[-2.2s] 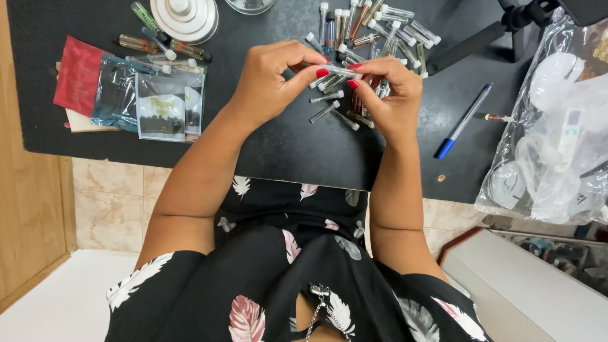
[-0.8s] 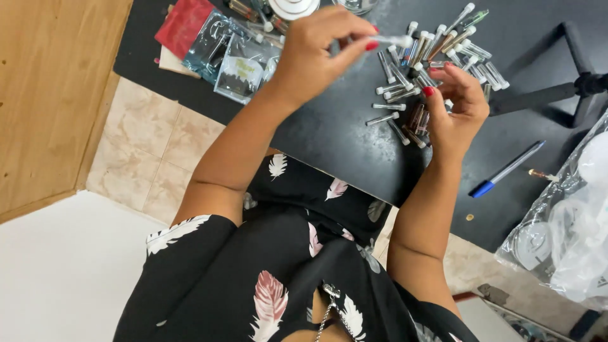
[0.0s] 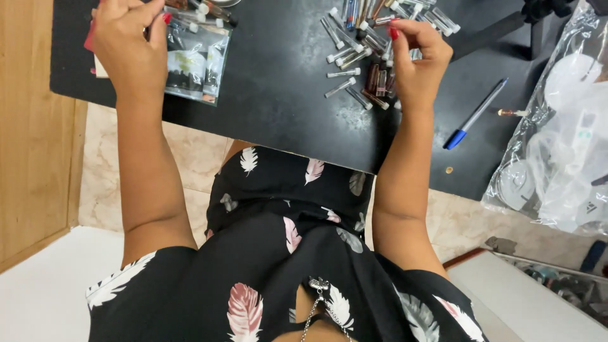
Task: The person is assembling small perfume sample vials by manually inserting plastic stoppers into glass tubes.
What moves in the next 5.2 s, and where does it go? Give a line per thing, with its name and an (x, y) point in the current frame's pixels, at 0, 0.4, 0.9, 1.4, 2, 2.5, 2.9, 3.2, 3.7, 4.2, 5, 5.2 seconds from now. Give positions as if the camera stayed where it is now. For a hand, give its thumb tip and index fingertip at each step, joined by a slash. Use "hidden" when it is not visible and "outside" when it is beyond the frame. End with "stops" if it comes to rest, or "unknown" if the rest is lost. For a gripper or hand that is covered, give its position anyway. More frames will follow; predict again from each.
clear sample vial with white stopper: hidden (364, 49) (354, 32) (360, 42) (360, 47) (360, 49) (360, 49) (360, 50) (357, 41) (291, 30) (193, 14) (201, 10)
left hand: (157, 19)/outside (299, 33)/(303, 10) (344, 37)/(348, 26) (342, 34)/(345, 31) (347, 42)/(345, 30) (346, 42)/(342, 35) (346, 44)/(341, 38) (347, 44)/(341, 39) (344, 30)/(343, 26) unknown
right hand: (398, 27)/(392, 24) (359, 53)/(365, 41) (374, 34)/(378, 33) (370, 50)/(376, 45) (373, 54)/(379, 50) (375, 55)/(378, 53) (373, 56)/(378, 53) (372, 57)/(378, 53) (367, 52)/(372, 48) (380, 44)/(383, 42) (397, 30)/(398, 30) (399, 28)/(399, 30)

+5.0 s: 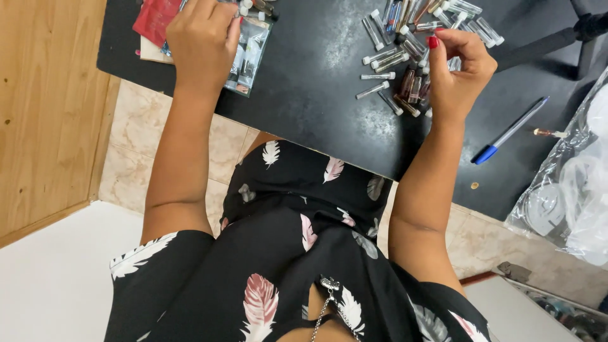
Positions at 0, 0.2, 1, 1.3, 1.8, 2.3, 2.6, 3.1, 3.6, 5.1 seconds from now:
clear sample vial with white stopper: (235, 4) (242, 0) outside stops
clear sample vial with white stopper: hidden hidden hidden (411, 30) (411, 35) (417, 16) (452, 24) (440, 20) (439, 27) (437, 31)
left hand: (233, 15)/(233, 13) (246, 13)/(243, 6) (363, 39)/(367, 31) (395, 37)/(405, 17) (399, 32)/(400, 29) (416, 28)/(424, 4) (425, 38)/(432, 14) (423, 16)/(429, 9) (424, 16)/(427, 13) (421, 22)/(428, 15)
right hand: (436, 36)/(437, 36) (439, 34)/(439, 36) (426, 36)/(428, 25) (414, 43)/(427, 33) (410, 46)/(422, 40) (419, 35)/(432, 6) (458, 24)/(466, 15) (447, 27)/(452, 13) (451, 37)/(455, 29) (448, 45)/(454, 44)

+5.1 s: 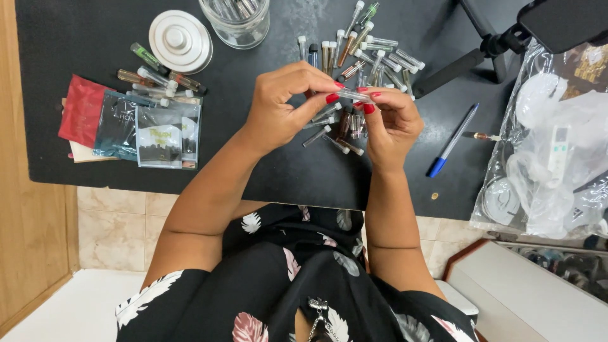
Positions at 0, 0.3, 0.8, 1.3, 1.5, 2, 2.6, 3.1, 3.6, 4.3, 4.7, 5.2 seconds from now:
clear sample vial with white stopper: hidden hidden (302, 93) (302, 93) (301, 91) (299, 90) (340, 103) (340, 102) (340, 105) (342, 106) (342, 105) (298, 83)
left hand: (336, 93)/(339, 90) (335, 92)/(339, 88) (223, 17)/(217, 46) (295, 80)/(297, 84) (290, 89)/(295, 78) (288, 87)/(286, 88) (332, 101)/(331, 95) (330, 99)/(328, 95) (329, 102)/(323, 103) (328, 100)/(312, 115) (329, 100)/(313, 113) (282, 81)/(284, 75)
right hand: (369, 101)/(373, 100) (368, 98)/(372, 95) (389, 74)/(387, 71) (359, 81)/(353, 81) (349, 85)/(343, 86) (328, 93)/(324, 85) (349, 101)/(357, 94) (352, 105)/(359, 97) (353, 106)/(356, 99) (355, 108)/(356, 101) (354, 107)/(357, 101) (362, 88)/(368, 78)

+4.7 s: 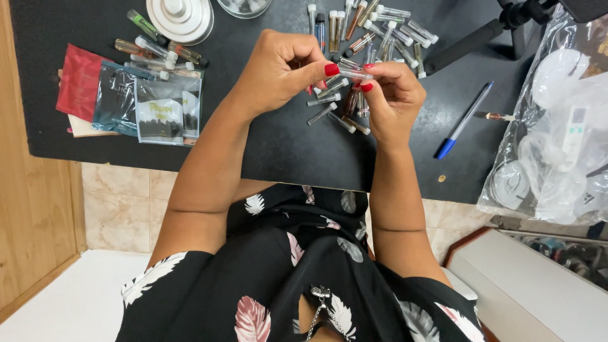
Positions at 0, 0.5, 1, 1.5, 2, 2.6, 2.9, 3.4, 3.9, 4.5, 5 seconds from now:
clear sample vial with white stopper: (352, 73) (307, 45) (146, 67) (141, 64) stops
clear sample vial with white stopper: (321, 76) (321, 76) (321, 76) (321, 76) (322, 70) (336, 73) (349, 75) (338, 78) (338, 81) (335, 84) (332, 84)
left hand: (340, 67)/(322, 82) (289, 44)/(292, 37) (136, 86)/(137, 84) (149, 77)/(151, 78) (297, 79)/(298, 81) (335, 69)/(328, 76) (332, 77)/(331, 75) (319, 76)/(318, 70) (318, 77)/(313, 83) (310, 72)/(298, 93) (310, 71)/(296, 101)
right hand: (365, 78)/(368, 71) (373, 58)/(381, 46) (397, 43)/(395, 41) (372, 53)/(368, 53) (341, 63)/(333, 62) (336, 81)/(344, 46) (355, 72)/(361, 67) (356, 79)/(358, 75) (354, 82)/(357, 76) (349, 84)/(352, 78) (345, 86)/(350, 79)

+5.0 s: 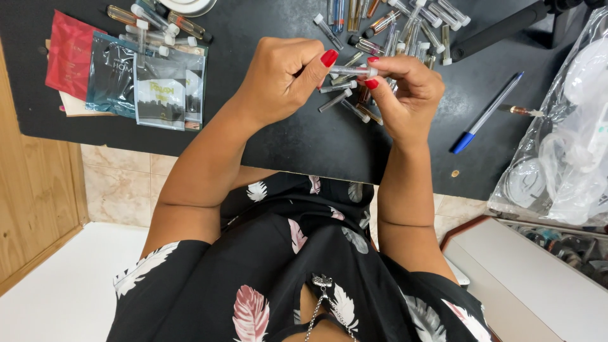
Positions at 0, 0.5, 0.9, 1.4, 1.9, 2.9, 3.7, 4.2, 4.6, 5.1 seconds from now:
clear sample vial with white stopper: (353, 70) (351, 67) (348, 57) (129, 53) (134, 62) (133, 49) stops
clear sample vial with white stopper: (329, 31) (329, 31) (329, 31) (329, 31) (329, 31) (337, 47) (354, 51) (358, 62) stops
left hand: (332, 55)/(312, 88) (332, 52)/(315, 79) (322, 53)/(306, 69) (121, 73)/(125, 74) (136, 74)/(133, 76) (317, 49)/(314, 46) (333, 41)/(337, 43) (338, 54)/(339, 55) (339, 54)/(331, 66) (336, 49)/(323, 70)
right hand: (367, 73)/(373, 64) (364, 69)/(370, 63) (370, 59)/(379, 52) (379, 51)/(382, 55) (406, 38)/(402, 42) (361, 55)/(357, 45) (376, 63)/(381, 49) (370, 65)/(375, 58) stops

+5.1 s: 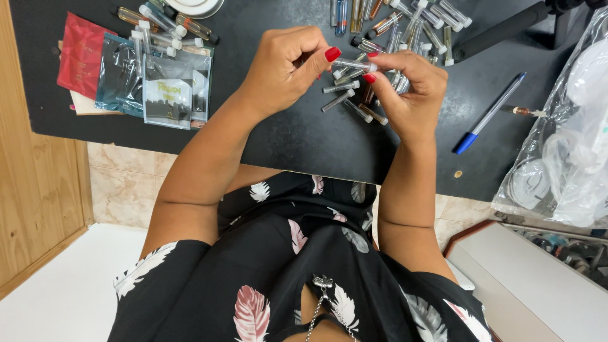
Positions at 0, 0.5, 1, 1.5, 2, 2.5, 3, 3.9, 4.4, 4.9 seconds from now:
clear sample vial with white stopper: (355, 65) (353, 64) (353, 64) (360, 52) (275, 76) (133, 62) (140, 58) stops
sample vial with black stopper: (368, 45) (368, 45) (368, 45) hidden hidden hidden hidden (366, 51) (363, 74) (350, 79)
left hand: (337, 49)/(323, 71) (335, 48)/(319, 76) (334, 47)/(321, 72) (342, 54)/(341, 58) (266, 77)/(267, 79) (130, 71)/(129, 76) (264, 75)/(263, 75) (354, 48)/(356, 45) (355, 82)/(354, 70) (342, 84)/(343, 66)
right hand: (367, 66)/(371, 60) (365, 67)/(369, 60) (367, 66)/(370, 60) (373, 52)/(374, 45) (369, 55)/(369, 57) (372, 51)/(370, 53) (397, 42)/(388, 44) (383, 52)/(373, 35) (366, 70)/(378, 63) (368, 80)/(373, 74)

